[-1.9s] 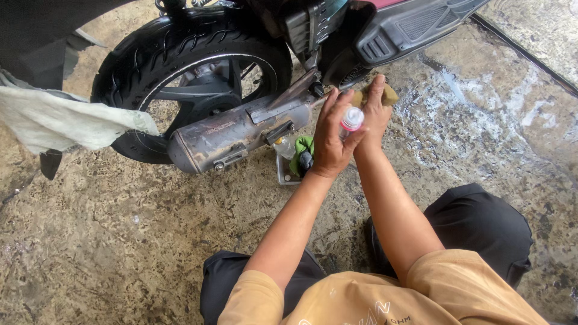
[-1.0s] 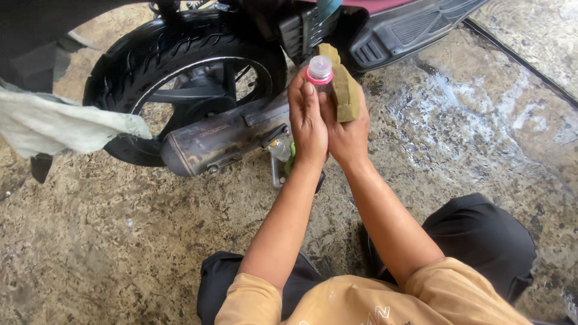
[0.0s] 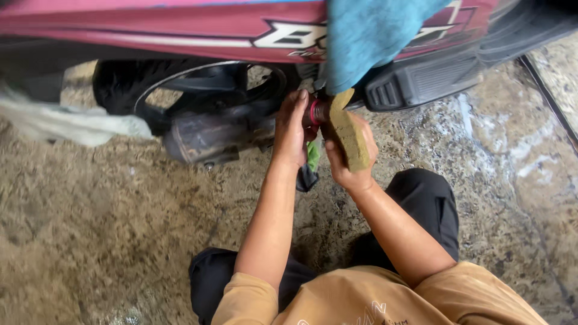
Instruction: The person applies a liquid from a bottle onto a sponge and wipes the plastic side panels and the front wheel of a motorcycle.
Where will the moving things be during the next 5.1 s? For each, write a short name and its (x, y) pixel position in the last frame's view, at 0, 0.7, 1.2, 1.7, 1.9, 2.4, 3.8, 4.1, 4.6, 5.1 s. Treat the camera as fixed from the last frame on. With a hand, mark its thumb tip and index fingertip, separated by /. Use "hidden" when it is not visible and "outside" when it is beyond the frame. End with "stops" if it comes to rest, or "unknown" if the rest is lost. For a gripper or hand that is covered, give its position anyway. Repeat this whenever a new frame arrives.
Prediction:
small clear bottle with pink ring: (312, 112) (255, 178) (294, 139) (380, 108) (441, 86) (434, 69) (433, 63) (428, 88) (390, 95) (395, 105)
olive-yellow sponge: (348, 131) (280, 160) (332, 114) (433, 106) (516, 75) (522, 68) (431, 57) (506, 54) (478, 61) (520, 52)
left hand: (301, 90)/(309, 95) (269, 184)/(256, 164) (314, 142)/(282, 114) (394, 91)/(378, 92) (473, 78)/(435, 76) (459, 50)/(434, 56) (417, 49)/(413, 58) (410, 77)/(410, 85) (368, 85)/(372, 91) (374, 96)/(375, 98)
right hand: (328, 139)/(344, 116) (286, 164)/(276, 147) (327, 135)/(332, 102) (436, 111)/(439, 85) (545, 88)/(544, 71) (514, 75)/(546, 48) (424, 113)/(420, 76) (483, 77)/(491, 48) (454, 90)/(462, 59) (519, 62)/(519, 40)

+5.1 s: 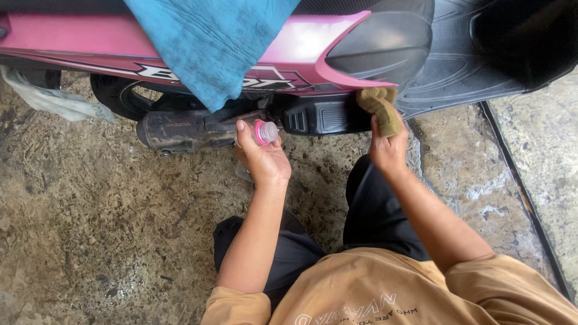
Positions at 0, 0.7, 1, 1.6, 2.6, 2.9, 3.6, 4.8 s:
small clear bottle with pink ring: (261, 133) (212, 118) outside (319, 63) (41, 48) outside outside outside
olive-yellow sponge: (379, 108) (333, 71) (336, 69) (350, 47) (232, 66) (120, 53) (226, 61) (246, 64)
blue cloth: (212, 42) (212, 42) outside outside stops
left hand: (236, 123)/(250, 124) (193, 112)/(195, 112) outside (285, 37)/(305, 38) (17, 16)/(20, 26) outside outside outside
right hand: (377, 116)/(380, 99) (317, 107)/(318, 73) (312, 106)/(320, 70) (308, 106)/(317, 65) (203, 88)/(206, 39) (112, 71)/(98, 30) (218, 49)/(200, 16) (245, 59)/(230, 36)

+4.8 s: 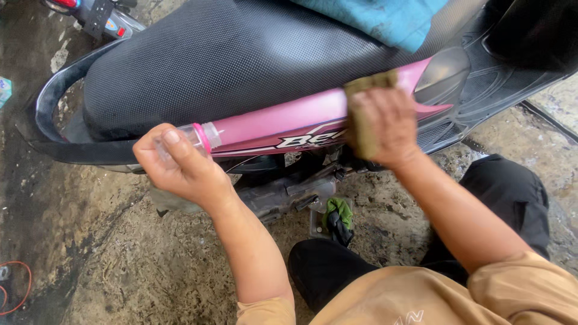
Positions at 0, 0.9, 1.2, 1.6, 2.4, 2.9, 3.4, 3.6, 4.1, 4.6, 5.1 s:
small clear bottle with pink ring: (188, 143) (184, 139) (178, 129) (174, 176) (178, 212) (176, 225) (174, 233) (182, 221) (205, 203) (240, 191) (250, 184)
olive-yellow sponge: (368, 110) (263, 131) (344, 127) (268, 150) (236, 157) (235, 159) (220, 164) (178, 173) (223, 156) (345, 146) (368, 137)
left hand: (167, 132)/(172, 132) (197, 113)/(174, 130) (199, 102)/(172, 125) (149, 176)/(154, 175) (146, 237)/(174, 210) (149, 249)/(175, 225) (148, 257)/(171, 232) (155, 244)/(175, 226) (172, 223)/(193, 203) (205, 201)/(226, 186) (219, 191)/(240, 180)
right hand: (361, 109)/(358, 93) (265, 148)/(252, 129) (319, 151)/(327, 125) (281, 169)/(255, 159) (257, 179)/(229, 164) (257, 181)/(237, 165) (242, 184)/(215, 168) (202, 197)/(169, 184) (239, 176)/(209, 167) (332, 168)/(320, 143) (344, 148)/(339, 135)

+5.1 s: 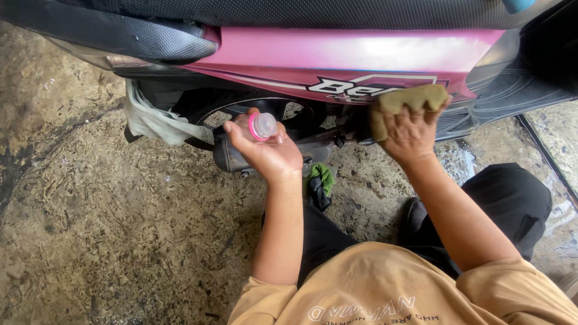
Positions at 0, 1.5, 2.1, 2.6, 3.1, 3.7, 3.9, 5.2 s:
small clear bottle with pink ring: (260, 126) (299, 131) (290, 121) (314, 132) (316, 133) (319, 139) (307, 137) (291, 144)
olive-yellow sponge: (406, 106) (338, 118) (359, 112) (392, 161) (346, 140) (361, 143) (369, 152) (359, 157)
left hand: (222, 126)/(249, 119) (271, 125)/(292, 126) (262, 115)/(291, 123) (291, 124)/(307, 127) (295, 125)/(306, 127) (299, 127)/(307, 132) (291, 123)/(299, 129) (276, 129)/(286, 136)
right hand: (370, 112)/(378, 95) (322, 120)/(351, 99) (361, 100)/(339, 97) (381, 165)/(390, 148) (347, 158)/(349, 132) (355, 145)/(364, 127) (363, 141)/(372, 134) (353, 162)/(357, 153)

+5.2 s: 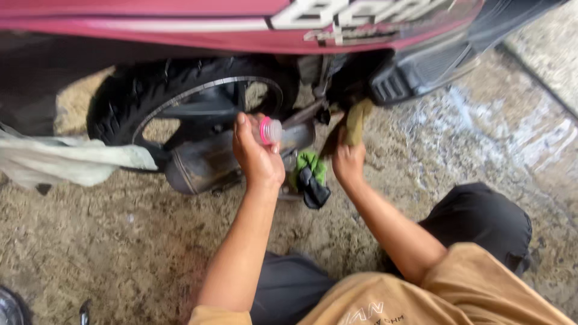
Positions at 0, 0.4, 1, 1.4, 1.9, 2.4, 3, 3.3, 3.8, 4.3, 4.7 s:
small clear bottle with pink ring: (266, 131) (268, 126) (280, 134) (276, 136) (239, 126) (238, 139) (238, 131) (235, 131) (232, 127) (204, 141) (203, 141)
olive-yellow sponge: (352, 125) (335, 81) (337, 116) (377, 120) (295, 74) (317, 77) (292, 35) (289, 40) (214, 57) (315, 55) (317, 61)
left hand: (237, 115)/(254, 121) (239, 112)/(256, 117) (251, 118)/(269, 123) (248, 118)/(264, 123) (206, 122)/(227, 122) (202, 127)/(226, 131) (207, 125)/(226, 122) (202, 124)/(222, 124) (197, 122)/(220, 119) (164, 140)/(194, 136) (165, 139)/(194, 136)
right hand: (347, 134)/(349, 121) (315, 114)/(341, 73) (340, 128)/(335, 114) (391, 109)/(389, 98) (293, 90)/(302, 57) (304, 110)/(305, 82) (259, 65)/(261, 34) (261, 70)/(267, 49) (249, 76)/(225, 36) (253, 72)/(244, 34) (262, 82)/(255, 48)

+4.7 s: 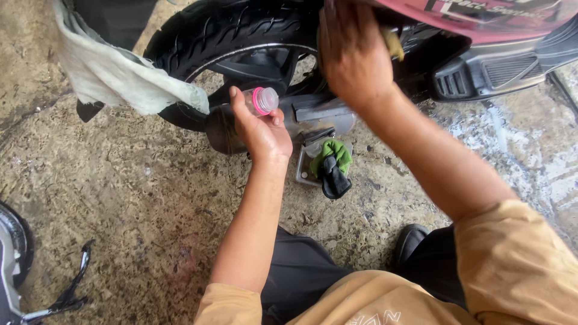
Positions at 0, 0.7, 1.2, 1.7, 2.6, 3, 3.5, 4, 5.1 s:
small clear bottle with pink ring: (260, 101) (259, 100) (216, 132) (180, 138) (155, 142) (192, 130) (201, 126) (227, 119) (261, 108)
olive-yellow sponge: (391, 43) (368, 38) (256, 105) (229, 110) (231, 104) (242, 156) (302, 169) (306, 158) (311, 110)
left hand: (227, 90)/(251, 95) (227, 89)/(252, 95) (187, 111)/(196, 114) (144, 129)/(164, 129) (116, 143)/(139, 139) (160, 122)/(176, 123) (170, 115)/(189, 117) (195, 105)/(210, 106) (234, 93)/(251, 99)
right hand: (330, 55)/(331, 19) (356, 68)/(352, 35) (239, 144)/(240, 106) (222, 156)/(205, 127) (205, 135)/(208, 124) (259, 162)/(248, 154) (306, 164)/(309, 155) (302, 177)/(299, 161) (317, 141)/(316, 122)

